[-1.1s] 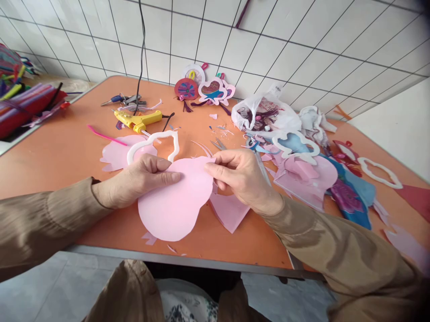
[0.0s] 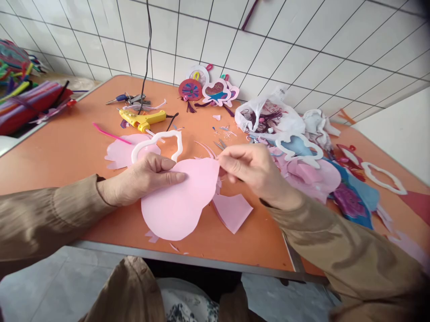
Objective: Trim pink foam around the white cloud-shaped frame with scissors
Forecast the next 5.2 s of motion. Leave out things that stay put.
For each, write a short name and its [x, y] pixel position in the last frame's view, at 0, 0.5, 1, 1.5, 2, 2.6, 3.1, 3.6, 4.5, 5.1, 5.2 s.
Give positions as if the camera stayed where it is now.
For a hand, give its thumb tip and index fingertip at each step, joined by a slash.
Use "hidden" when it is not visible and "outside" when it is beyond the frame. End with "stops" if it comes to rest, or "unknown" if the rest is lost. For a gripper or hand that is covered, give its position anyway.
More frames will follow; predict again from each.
pink gourd-shaped foam sheet: [179, 199] [179, 197] [178, 198] [179, 199] [179, 201] [175, 199] [174, 201] [175, 203] [180, 199] [191, 169] [189, 168]
black-handled scissors: [224, 147] [235, 161] [240, 156] [248, 147] [223, 149] [238, 156] [236, 173] [229, 157] [203, 161] [226, 142] [226, 142]
left hand: [193, 177]/[178, 190] [192, 175]/[180, 188] [193, 176]/[179, 188] [194, 178]/[182, 189] [194, 183]/[179, 192] [188, 178]/[171, 190] [187, 181]/[174, 193] [191, 186]/[166, 193] [192, 188]/[178, 192] [189, 168]/[185, 166] [188, 165]/[180, 169]
right hand: [211, 161]/[223, 174] [246, 168]/[244, 168] unknown

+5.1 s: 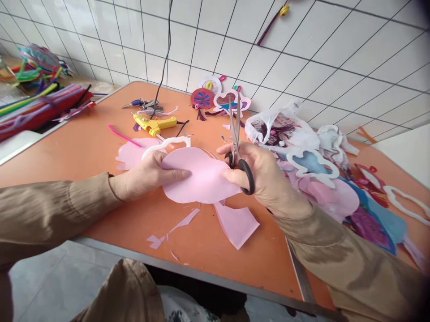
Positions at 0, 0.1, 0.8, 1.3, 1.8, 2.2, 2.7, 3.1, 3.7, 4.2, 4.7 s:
pink gourd-shaped foam sheet: [198, 176] [197, 176] [192, 160] [188, 156] [190, 160] [193, 164] [201, 179] [200, 184] [198, 181] [197, 180] [196, 177]
black-handled scissors: [236, 153] [236, 153] [258, 162] [254, 180] [253, 166] [254, 174] [246, 173] [238, 159] stops
left hand: [197, 176]/[192, 173] [196, 172]/[187, 176] [189, 155]/[185, 151] [185, 152]/[179, 148] [188, 155]/[182, 153] [189, 161]/[182, 163] [198, 177]/[194, 170] [195, 179]/[194, 171] [196, 179]/[191, 172] [197, 177]/[190, 170] [197, 175]/[190, 170]
right hand: [222, 175]/[220, 156] [223, 175]/[219, 156] [263, 172]/[237, 166] [256, 191]/[228, 183] [236, 176]/[244, 161] [251, 179]/[255, 173] [246, 177]/[248, 173] [216, 179]/[226, 187] [214, 183]/[235, 196] [213, 181]/[234, 196] [219, 175]/[231, 192]

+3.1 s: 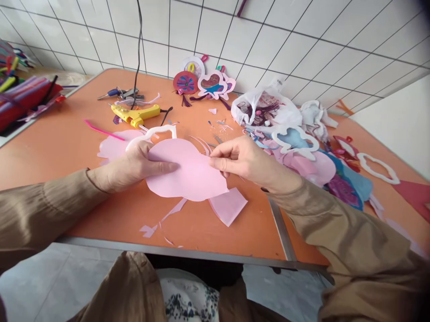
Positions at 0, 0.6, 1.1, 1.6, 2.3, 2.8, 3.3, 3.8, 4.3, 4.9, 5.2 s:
pink gourd-shaped foam sheet: [186, 171] [184, 168] [183, 168] [182, 165] [180, 167] [178, 166] [182, 166] [177, 144] [171, 136] [151, 125] [144, 120]
black-handled scissors: [218, 140] [218, 140] [218, 140] [218, 140] [218, 140] [218, 140] [218, 140] [218, 140] [218, 140] [233, 155] [234, 144]
left hand: [180, 167]/[180, 159] [182, 167]/[176, 161] [182, 165]/[176, 159] [181, 163]/[176, 159] [178, 159]/[171, 157] [176, 158]/[168, 155] [179, 157]/[173, 151] [195, 166]/[184, 168] [197, 163]/[187, 176] [181, 148]/[176, 160] [173, 142]/[171, 153]
right hand: [199, 164]/[211, 171] [199, 168]/[221, 178] [199, 167]/[221, 179] [204, 160]/[217, 175] [206, 164]/[222, 180] [201, 166]/[222, 180] [195, 171]/[217, 178] [200, 158]/[220, 169] [186, 153]/[213, 169] [236, 163]/[230, 153] [237, 156]/[233, 140]

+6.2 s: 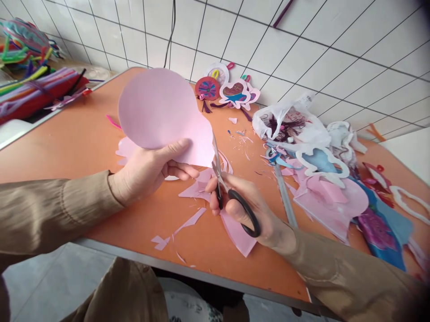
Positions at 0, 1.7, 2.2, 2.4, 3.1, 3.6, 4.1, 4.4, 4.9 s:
pink gourd-shaped foam sheet: [165, 115] [175, 121] [167, 117] [162, 111] [163, 110] [165, 111] [164, 110] [164, 112] [165, 114]
black-handled scissors: [223, 184] [234, 155] [247, 157] [250, 169] [223, 195] [222, 193] stops
left hand: [192, 143]/[194, 147] [208, 156]/[196, 182] [203, 148]/[193, 172] [200, 141]/[190, 161] [195, 141]/[190, 160] [193, 145]/[191, 159] stops
right hand: [226, 209]/[211, 197] [210, 170]/[219, 162] [220, 170]/[227, 163] [244, 180]/[230, 176] [219, 213]/[206, 202] [218, 209]/[207, 202] [221, 212]/[208, 201] [219, 211]/[207, 202] [220, 208]/[208, 200]

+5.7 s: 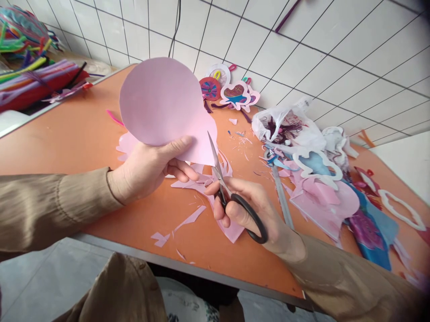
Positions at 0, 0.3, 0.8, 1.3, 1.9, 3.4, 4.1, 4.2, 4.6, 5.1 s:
pink gourd-shaped foam sheet: [167, 108] [167, 108] [165, 117] [167, 124] [166, 118] [166, 126] [167, 131] [167, 132] [169, 134] [171, 136]
left hand: [195, 139]/[192, 155] [195, 141]/[194, 154] [191, 140]/[193, 157] [189, 144]/[196, 158] [193, 142]/[195, 162] [191, 146]/[194, 153] [190, 148]/[199, 159] [190, 148]/[199, 159] [191, 148]/[201, 157] [194, 148]/[210, 159]
right hand: [221, 204]/[208, 197] [220, 203]/[208, 197] [215, 202]/[208, 195] [221, 204]/[210, 196] [218, 208]/[209, 198] [211, 204]/[208, 195] [211, 204]/[207, 195] [210, 204]/[207, 195] [209, 203]/[208, 196] [220, 201]/[208, 194]

